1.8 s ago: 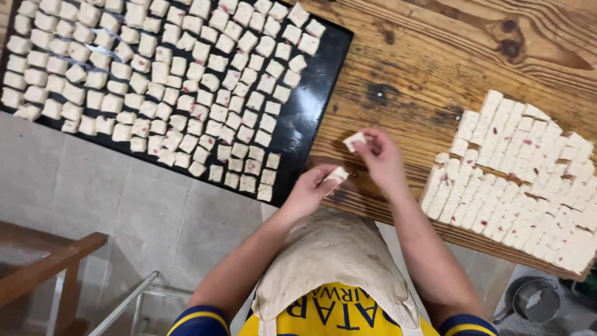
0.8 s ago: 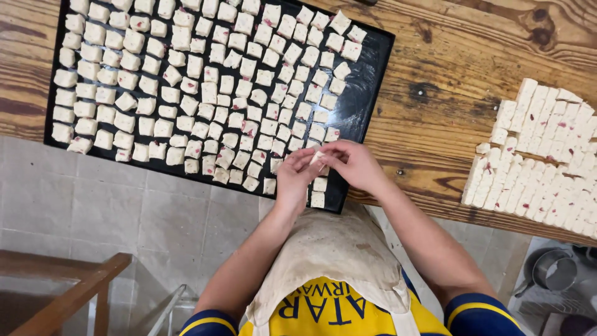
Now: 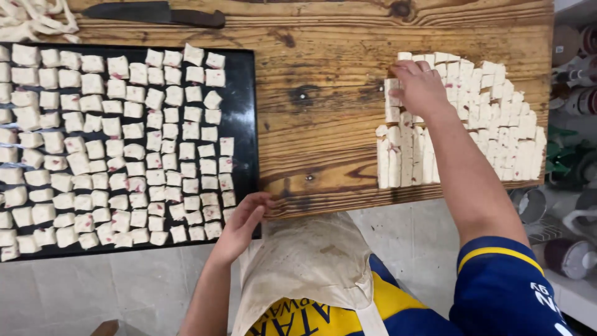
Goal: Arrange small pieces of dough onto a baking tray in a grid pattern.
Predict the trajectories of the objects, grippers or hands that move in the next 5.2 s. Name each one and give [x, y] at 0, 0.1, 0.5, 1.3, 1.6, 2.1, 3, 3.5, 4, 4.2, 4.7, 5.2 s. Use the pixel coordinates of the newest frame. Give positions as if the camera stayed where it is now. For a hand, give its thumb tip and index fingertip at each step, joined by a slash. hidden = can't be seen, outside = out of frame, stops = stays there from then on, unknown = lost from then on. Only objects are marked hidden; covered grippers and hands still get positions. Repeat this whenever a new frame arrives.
pale dough square: [392, 87] [394, 92] [406, 97] [247, 121] [241, 117] [232, 110] [226, 127] stops
pale dough square: [393, 114] [393, 114] [393, 114] [255, 161] [229, 155] [207, 152] [228, 107] stops
flat dough square: hidden hidden hidden [336, 127] [336, 127] [336, 127] [336, 127] [292, 106] [247, 84] [235, 86] [231, 88] [231, 88]
small rounded dough piece: [382, 131] [382, 131] [382, 131] [382, 131] [382, 131] [382, 131] [382, 131] [382, 131] [382, 131] [382, 131] [332, 106] [273, 78]
left hand: [260, 206]/[271, 198] [303, 183]/[310, 171] [399, 121]/[390, 95] [254, 166]/[251, 158] [223, 161]/[213, 155] [201, 158]/[190, 154] [214, 157]/[198, 145] [211, 177]/[204, 169] [221, 182]/[222, 177] [210, 191]/[209, 186] [256, 174]/[258, 169] [254, 197]/[254, 193]
right hand: [391, 90]/[393, 69] [394, 101]/[397, 84] [405, 105]/[411, 86] [245, 122]/[245, 105] [215, 119]/[217, 108] [218, 125]/[222, 109] [214, 102]/[217, 99] [285, 115]/[296, 89] [243, 81]/[236, 70] [227, 84]/[224, 75] [372, 128]/[368, 108] [275, 76]/[274, 68]

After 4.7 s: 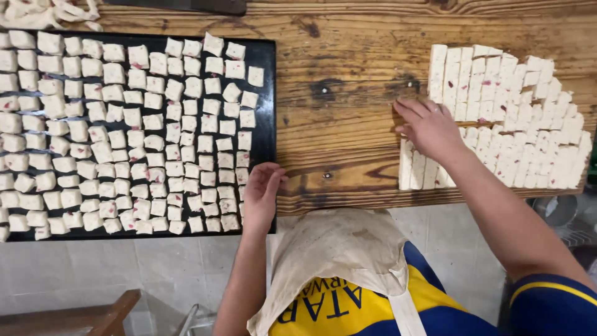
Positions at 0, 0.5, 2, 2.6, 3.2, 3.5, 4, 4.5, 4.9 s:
small rounded dough piece: [356, 103] [297, 73] [253, 61] stops
rectangular dough piece: hidden hidden hidden [330, 151] [324, 123] stops
ragged pink-flecked dough piece: hidden hidden hidden hidden [332, 170] [337, 166] [343, 161] stops
small dough cube: hidden hidden [425, 161] [349, 169] [347, 165] [345, 149] [272, 203] [268, 224] [268, 224]
short dough strip: hidden hidden [412, 179] [338, 180] [317, 164] [304, 170] [254, 238] [254, 235] [263, 226]
left hand: [275, 174]/[278, 168] [272, 196]/[273, 192] [418, 187]/[415, 166] [336, 170]/[332, 166] [325, 152]/[330, 145] [309, 171]/[311, 158] [254, 242]/[242, 236] [247, 243]/[244, 232] [257, 242]/[251, 228]
right hand: [399, 129]/[396, 107] [299, 72]/[299, 63] [425, 174]/[426, 157] [347, 180]/[359, 150] [355, 175]/[359, 156] [343, 160]/[350, 153] [266, 216]/[267, 207] [251, 226]/[252, 218] [249, 231]/[248, 222]

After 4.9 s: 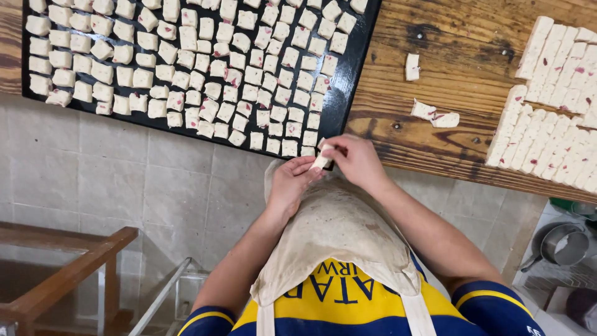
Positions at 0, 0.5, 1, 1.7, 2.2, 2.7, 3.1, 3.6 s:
ragged pink-flecked dough piece: [424, 110] [424, 110] [424, 110] [422, 107] [347, 106] [334, 85] [358, 54] [368, 53]
oval dough end piece: [446, 120] [446, 120] [446, 120] [446, 120] [446, 120] [446, 120] [446, 120] [423, 127]
short dough strip: [321, 161] [324, 148] [333, 119] [337, 95] stops
left hand: [320, 170]/[313, 158] [322, 153]/[315, 144] [332, 134]/[325, 121] [375, 135]/[374, 121] [351, 110]/[344, 100] [338, 92]/[328, 79] [327, 105]/[328, 97] [338, 122]/[340, 114]
right hand: [323, 150]/[322, 142] [323, 140]/[325, 135] [333, 109]/[333, 105] [414, 115]/[430, 99] [357, 103]/[356, 87] [340, 86]/[342, 66] [369, 47]/[372, 38] [447, 115]/[454, 97]

